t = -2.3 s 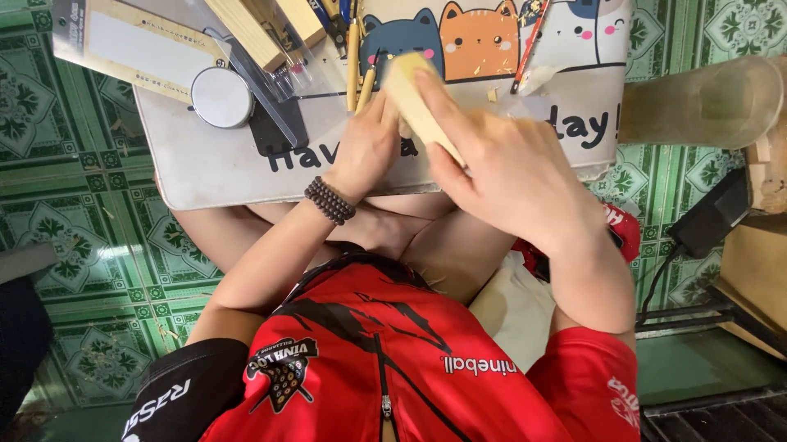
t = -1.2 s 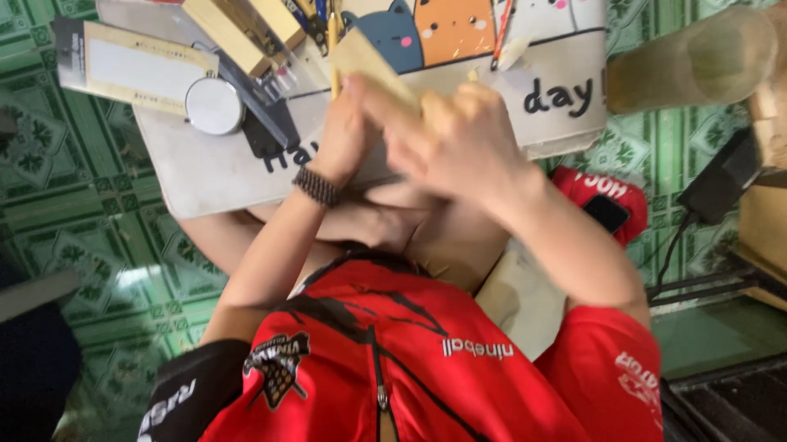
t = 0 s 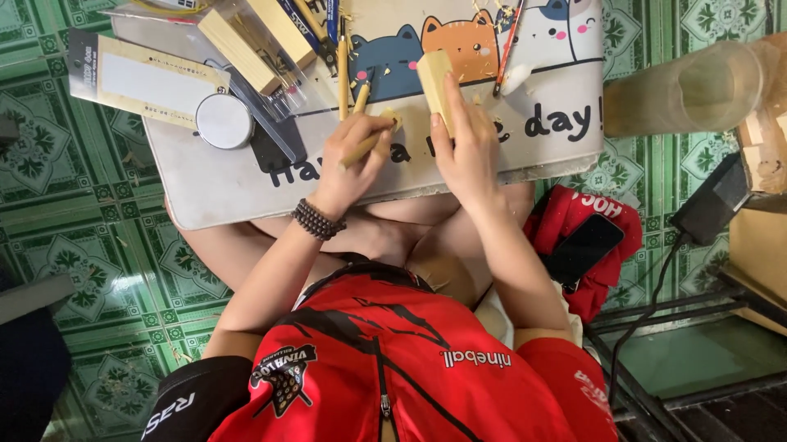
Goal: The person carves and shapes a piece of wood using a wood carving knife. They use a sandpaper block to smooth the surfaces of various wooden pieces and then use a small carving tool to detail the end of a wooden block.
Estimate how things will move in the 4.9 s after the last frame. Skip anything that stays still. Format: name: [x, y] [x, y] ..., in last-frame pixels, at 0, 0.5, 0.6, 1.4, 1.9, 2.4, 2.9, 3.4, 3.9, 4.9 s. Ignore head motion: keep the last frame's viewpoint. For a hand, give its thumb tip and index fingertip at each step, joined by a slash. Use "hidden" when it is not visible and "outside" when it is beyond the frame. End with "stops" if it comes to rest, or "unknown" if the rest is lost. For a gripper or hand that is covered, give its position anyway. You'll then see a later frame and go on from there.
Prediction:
rectangular wooden block: [439, 91] [421, 82] [408, 74] [408, 74] [408, 74] [408, 74] [408, 74] [408, 74] [408, 74] [472, 102]
partly carved wooden piece: [389, 120] [387, 131] [404, 143] [412, 174] [420, 172] [415, 176] [421, 188] [400, 107] [353, 110] [362, 117]
chisel with brown wooden handle: [366, 144] [342, 174] [352, 182] [321, 266] [325, 282] [316, 269] [277, 239] [339, 128] [366, 127] [378, 158]
left hand: [388, 133]/[391, 126] [363, 153]/[366, 130] [367, 167]/[372, 144] [369, 234]/[376, 227] [360, 253]/[380, 246] [356, 241]/[372, 239] [343, 232]/[343, 212] [374, 122]/[376, 108] [394, 120]/[391, 113] [400, 146]/[400, 140]
right hand: [438, 117]/[446, 74] [381, 149]/[400, 123] [391, 150]/[410, 125] [404, 192]/[453, 163] [418, 196]/[443, 175] [413, 195]/[455, 173] [427, 209]/[448, 153] [390, 124]/[405, 94] [415, 120]/[422, 105] [482, 133]/[495, 97]

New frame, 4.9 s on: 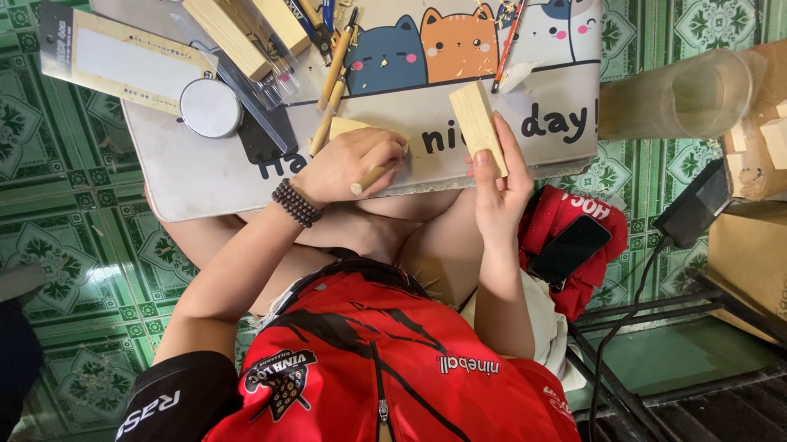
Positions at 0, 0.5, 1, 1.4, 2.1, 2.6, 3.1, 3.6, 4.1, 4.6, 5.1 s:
rectangular wooden block: [478, 129] [489, 143] [488, 137] [435, 173] [478, 111] [459, 105] [443, 129] [425, 127] [472, 158] [402, 134] [423, 150]
chisel with brown wooden handle: [376, 174] [378, 133] [377, 137] [367, 140] [383, 127] [393, 128] [400, 121] [400, 122] [405, 120] [403, 114] [402, 107]
left hand: [400, 164]/[399, 157] [405, 143]/[400, 133] [403, 145]/[396, 138] [393, 133]/[409, 92] [403, 133]/[391, 132] [406, 133]/[396, 130] [410, 135]/[395, 133] [413, 140]/[395, 135] [414, 135]/[401, 133] [412, 131]/[401, 129] [414, 131]/[400, 127]
right hand: [484, 154]/[498, 118] [493, 163]/[505, 126] [487, 154]/[495, 113] [456, 195]/[455, 140] [478, 144]/[478, 93] [474, 130]/[477, 78] [459, 148]/[462, 100] [413, 159]/[387, 121] [427, 160]/[384, 120] [433, 167]/[404, 132] [443, 188]/[459, 145]

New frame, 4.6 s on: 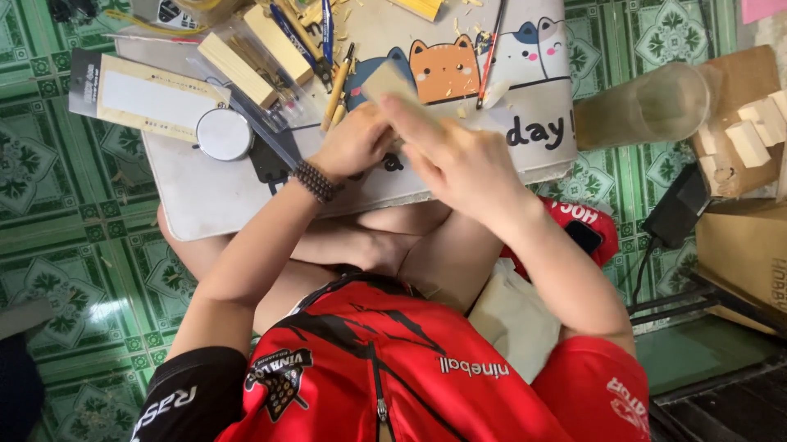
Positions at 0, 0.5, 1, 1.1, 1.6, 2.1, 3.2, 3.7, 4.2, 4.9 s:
rectangular wooden block: [403, 103] [428, 104] [395, 115] [437, 127] [475, 104] [444, 125] [400, 102] [422, 97] [437, 115] [442, 119]
chisel with brown wooden handle: [398, 118] [396, 111] [399, 122] [400, 124] [390, 116] [377, 115] hidden hidden [404, 111] [400, 103]
right hand: [429, 150]/[402, 117] [440, 166]/[452, 118] [404, 146]/[379, 105] [407, 162]/[375, 128] [468, 148]/[483, 99] [440, 145]/[458, 110] [435, 142]/[426, 107] [441, 148]/[444, 94] [422, 150]/[412, 97] [461, 159]/[469, 113]

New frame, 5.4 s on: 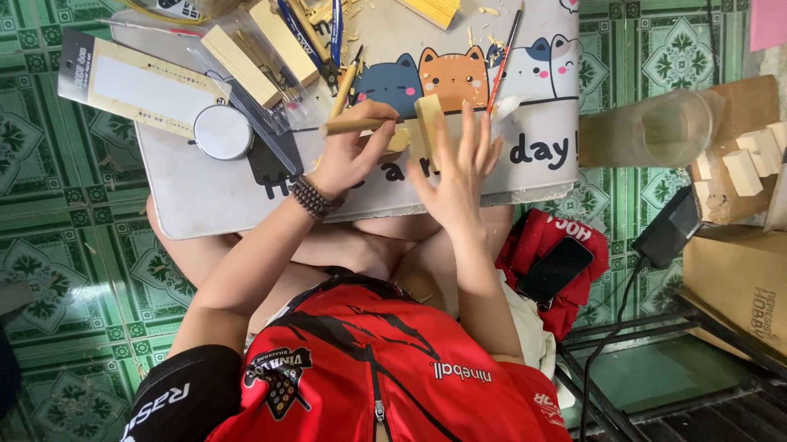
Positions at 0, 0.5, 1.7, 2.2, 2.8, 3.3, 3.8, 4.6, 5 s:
partly carved wooden piece: [387, 139] [383, 146] [370, 132] [369, 132] [369, 121] [385, 128] [382, 116] [386, 126] [384, 125]
chisel with brown wooden handle: [362, 124] [266, 143] [247, 132] stops
left hand: [394, 122]/[400, 120] [294, 109]/[304, 98] [186, 152]/[154, 123] [192, 150]/[170, 124] [191, 149]/[182, 126] [187, 148]/[179, 125] [185, 148]/[171, 124] stops
right hand: [407, 159]/[434, 114] [399, 160]/[419, 134] [364, 148]/[382, 128] [363, 154]/[382, 124] [364, 144]/[371, 105] [390, 154]/[379, 94] [397, 128]/[379, 80] [373, 148]/[404, 106] [374, 148]/[407, 104]

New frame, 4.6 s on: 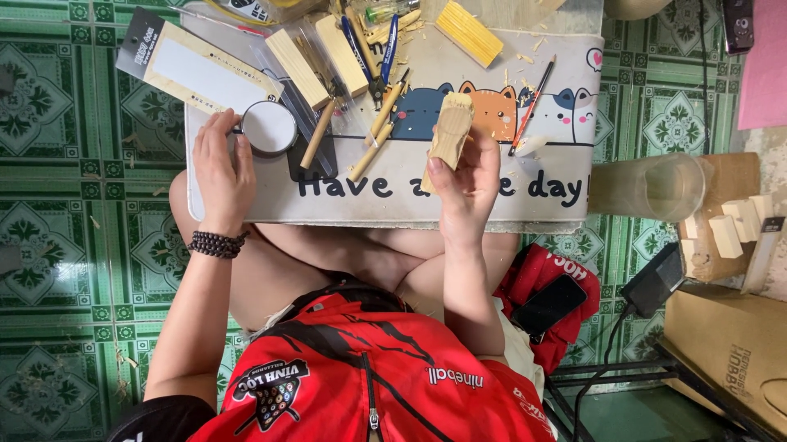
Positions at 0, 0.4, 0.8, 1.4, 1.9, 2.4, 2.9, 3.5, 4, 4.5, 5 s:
partly carved wooden piece: [448, 141] [444, 141] [450, 144] [459, 150] [474, 159] [488, 173] [489, 180] [487, 177] [490, 184] [498, 189] [498, 189]
carving knife with pale wooden handle: [371, 151] [371, 151] [371, 151] [386, 151] [402, 164] [440, 205] [448, 213] [447, 205] [453, 210] stops
left hand: [240, 136]/[234, 112] [239, 137]/[233, 112] [360, 165]/[354, 146] [365, 171]/[375, 151] [379, 181]/[390, 161] [418, 223]/[451, 186] [413, 227]/[460, 203] [412, 225]/[455, 196] [422, 231]/[460, 198] [418, 240]/[453, 203] [424, 233]/[456, 200]
right hand: [431, 159]/[465, 126] [430, 160]/[466, 125] [440, 161]/[504, 115] [450, 166]/[502, 127] [470, 176]/[487, 131] [454, 209]/[498, 129] [445, 212]/[524, 140] [449, 197]/[517, 142] [447, 210]/[523, 145] [445, 222]/[540, 157] [456, 206]/[541, 161]

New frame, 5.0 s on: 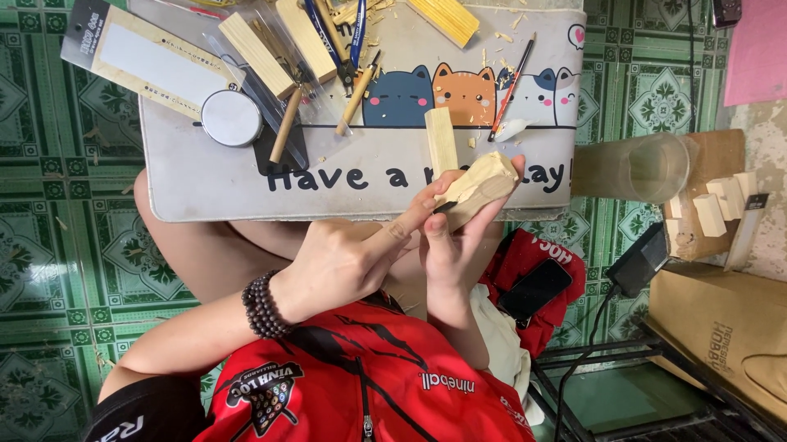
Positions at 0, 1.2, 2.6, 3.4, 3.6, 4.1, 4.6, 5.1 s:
partly carved wooden piece: [476, 190] [481, 200] [479, 200] [477, 185] [469, 179] [461, 190] stops
carving knife with pale wooden handle: [423, 220] [423, 232] [424, 227] [432, 202] [416, 202] [414, 223] stops
left hand: [399, 240]/[432, 205] [399, 247]/[437, 213] [396, 251]/[430, 207] [389, 228]/[434, 186] [383, 231]/[416, 189] [401, 247]/[424, 204] [389, 243]/[422, 212] [390, 246]/[417, 209]
right hand: [432, 210]/[520, 160] [426, 240]/[522, 172] [439, 232]/[522, 182] [451, 201]/[516, 164] [429, 205]/[509, 144] [416, 223]/[494, 146] [413, 224]/[489, 147] [416, 217]/[482, 146]

